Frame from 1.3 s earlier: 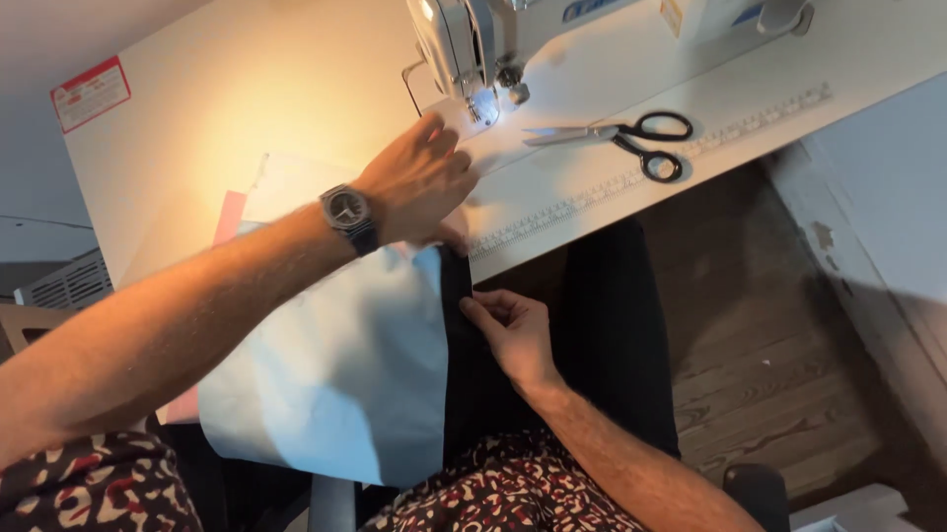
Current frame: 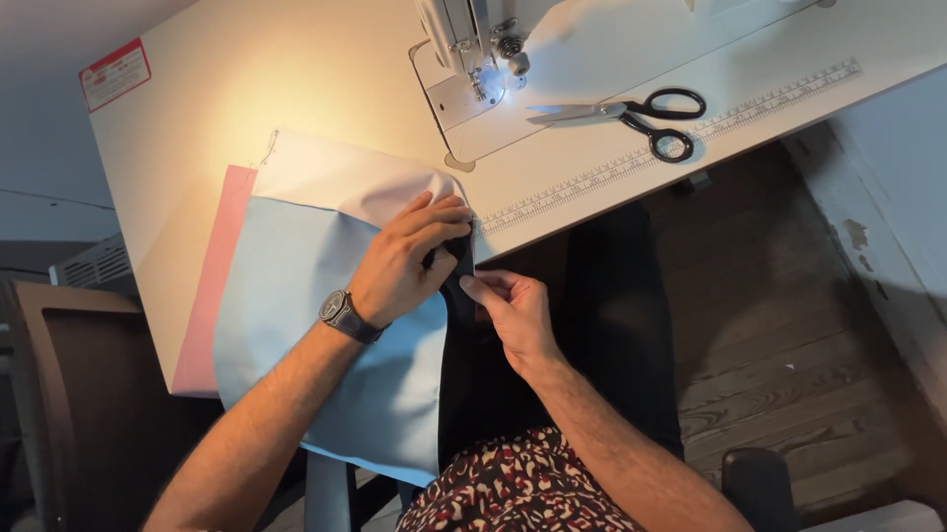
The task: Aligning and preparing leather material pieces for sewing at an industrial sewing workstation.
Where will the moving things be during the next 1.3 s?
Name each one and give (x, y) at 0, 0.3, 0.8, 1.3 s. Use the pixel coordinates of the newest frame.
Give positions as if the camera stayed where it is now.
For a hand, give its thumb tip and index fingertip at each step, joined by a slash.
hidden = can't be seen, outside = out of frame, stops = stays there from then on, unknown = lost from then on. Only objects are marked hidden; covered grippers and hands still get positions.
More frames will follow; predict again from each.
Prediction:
left hand: (445, 254)/(461, 231) (445, 250)/(464, 227) (459, 240)/(452, 231) (458, 238)/(444, 196)

